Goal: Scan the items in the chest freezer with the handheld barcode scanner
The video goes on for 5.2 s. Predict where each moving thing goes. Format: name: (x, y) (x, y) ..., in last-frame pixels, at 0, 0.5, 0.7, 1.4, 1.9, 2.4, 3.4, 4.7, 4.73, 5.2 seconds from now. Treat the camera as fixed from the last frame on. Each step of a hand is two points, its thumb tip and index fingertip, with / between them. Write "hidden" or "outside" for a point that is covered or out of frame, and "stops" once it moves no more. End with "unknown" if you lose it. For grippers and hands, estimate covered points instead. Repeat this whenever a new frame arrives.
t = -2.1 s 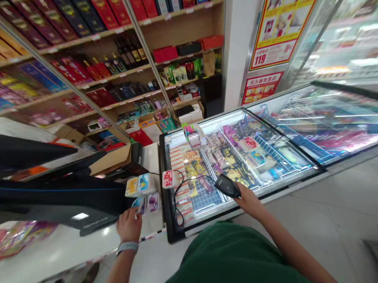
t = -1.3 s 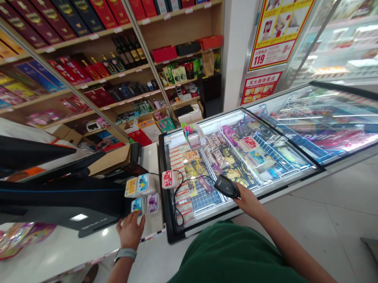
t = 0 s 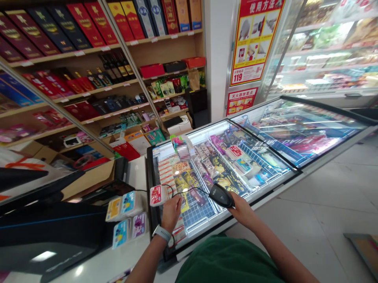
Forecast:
black handheld barcode scanner: (221, 197) (223, 195) (223, 195) (225, 194) (226, 193) (229, 193) (233, 194) (229, 198) (229, 198) (227, 197)
purple printed label card: (180, 200) (192, 194) (194, 193) (207, 182) (217, 173) (231, 165) (246, 162) (243, 165) stops
blue printed label card: (243, 165) (243, 165) (243, 165) (243, 165) (243, 165) (243, 165) hidden hidden hidden (215, 178)
left hand: (182, 200)/(183, 200) (191, 199)/(193, 193) (193, 197)/(195, 190) (203, 187)/(206, 179) (214, 178)/(220, 171) (226, 172)/(236, 164) (240, 165)/(250, 165) (229, 178)/(232, 170) (227, 178)/(230, 171) (213, 183)/(213, 176)
right hand: (231, 207)/(225, 198) (232, 206)/(226, 198) (233, 206)/(226, 198) (235, 206)/(228, 197) (236, 206)/(230, 196) (238, 205)/(233, 196) (241, 207)/(237, 200) (238, 210)/(233, 201) (238, 210)/(232, 201) (237, 210)/(229, 200)

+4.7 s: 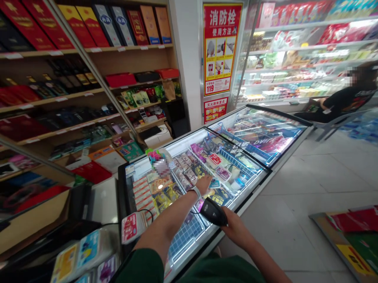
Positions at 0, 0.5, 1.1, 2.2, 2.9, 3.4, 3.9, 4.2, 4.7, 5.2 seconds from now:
blue printed label card: hidden (198, 191) (179, 197) (171, 201) (173, 202) (174, 202) (173, 203) (172, 202) (167, 195) (165, 188)
left hand: (210, 189)/(212, 181) (197, 197)/(196, 189) (180, 204)/(175, 195) (166, 205)/(167, 192) unknown

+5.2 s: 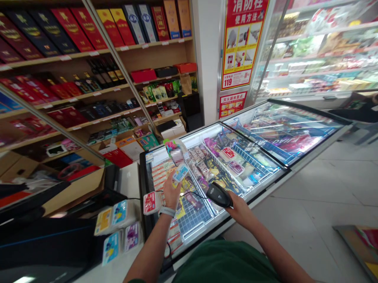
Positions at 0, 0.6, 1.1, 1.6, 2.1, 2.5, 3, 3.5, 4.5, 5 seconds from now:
black handheld barcode scanner: (219, 196) (220, 195) (217, 193) (213, 189) (214, 189) (213, 190) (213, 191) (212, 194) (208, 197) (210, 196)
blue printed label card: (180, 173) (179, 173) (180, 173) (179, 173) (178, 172) (178, 172) (177, 174) (160, 186) (128, 235) (128, 235)
left hand: (180, 182)/(174, 172) (179, 182)/(173, 171) (179, 182)/(174, 171) (179, 181)/(173, 171) (179, 181)/(171, 171) (178, 181)/(171, 171) (179, 183)/(170, 173) (161, 194)/(154, 184) (124, 248)/(128, 238) (129, 248)/(131, 238)
right hand: (228, 206)/(223, 198) (228, 206)/(223, 199) (226, 203)/(221, 196) (221, 198)/(217, 190) (222, 199)/(218, 192) (222, 199)/(218, 193) (222, 201)/(217, 193) (222, 203)/(216, 194) (216, 205)/(212, 198) (218, 204)/(214, 198)

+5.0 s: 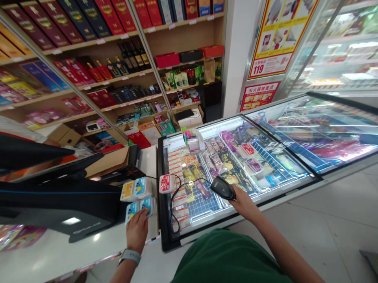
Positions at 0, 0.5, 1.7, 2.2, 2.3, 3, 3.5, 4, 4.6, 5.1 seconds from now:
black handheld barcode scanner: (223, 189) (224, 189) (228, 188) (232, 187) (233, 188) (235, 187) (239, 186) stops
purple printed label card: hidden hidden (200, 186) (219, 176) (222, 172) (234, 169) (243, 168) hidden hidden (254, 165)
left hand: (145, 217)/(148, 210) (150, 216)/(151, 210) (199, 187)/(203, 182) (215, 179)/(221, 171) (218, 178)/(225, 171) (232, 176)/(240, 169) (238, 176)/(250, 169) (245, 173)/(260, 166) (244, 174)/(254, 172) (246, 170)/(255, 166)
right hand: (231, 198)/(227, 192) (232, 198)/(228, 191) (237, 200)/(232, 191) (240, 199)/(236, 191) (239, 199)/(236, 190) (242, 199)/(239, 190) (246, 199)/(242, 189) (248, 198)/(244, 189) stops

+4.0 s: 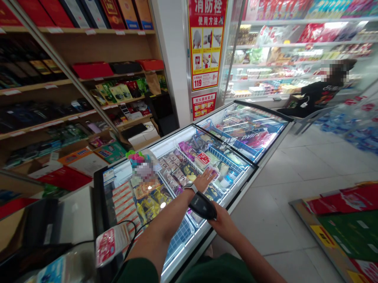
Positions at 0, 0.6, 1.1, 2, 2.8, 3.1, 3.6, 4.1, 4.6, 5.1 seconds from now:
black handheld barcode scanner: (203, 206) (203, 207) (203, 208) (201, 210) (201, 211) (200, 212) (198, 215) (195, 216) stops
purple printed label card: (213, 172) (209, 176) (208, 176) (199, 182) (180, 194) (174, 198) (168, 198) (157, 204) (156, 204) (153, 203)
left hand: (206, 185)/(216, 174) (206, 186)/(213, 180) (206, 182)/(213, 175) (204, 193)/(203, 177) (179, 203)/(180, 190) (170, 208)/(171, 195) (164, 204)/(165, 201) (150, 206)/(156, 209) (153, 210)/(154, 210) (149, 212)/(147, 202)
right hand: (212, 218)/(206, 210) (211, 219)/(207, 212) (211, 220)/(207, 214) (209, 222)/(204, 214) (209, 222)/(204, 213) (208, 223)/(203, 213) (206, 226)/(202, 219) stops

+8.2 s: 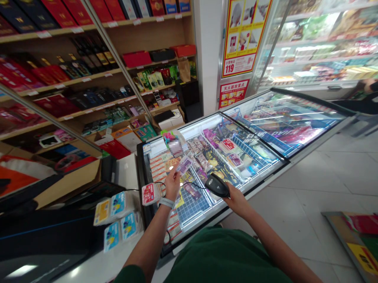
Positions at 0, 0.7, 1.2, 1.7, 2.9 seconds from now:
purple printed label card: (184, 165) (183, 165) (181, 166) (163, 177) (107, 235)
left hand: (180, 172)/(178, 164) (180, 173)/(177, 164) (178, 173)/(175, 164) (158, 186)/(156, 178) (103, 246)/(105, 236)

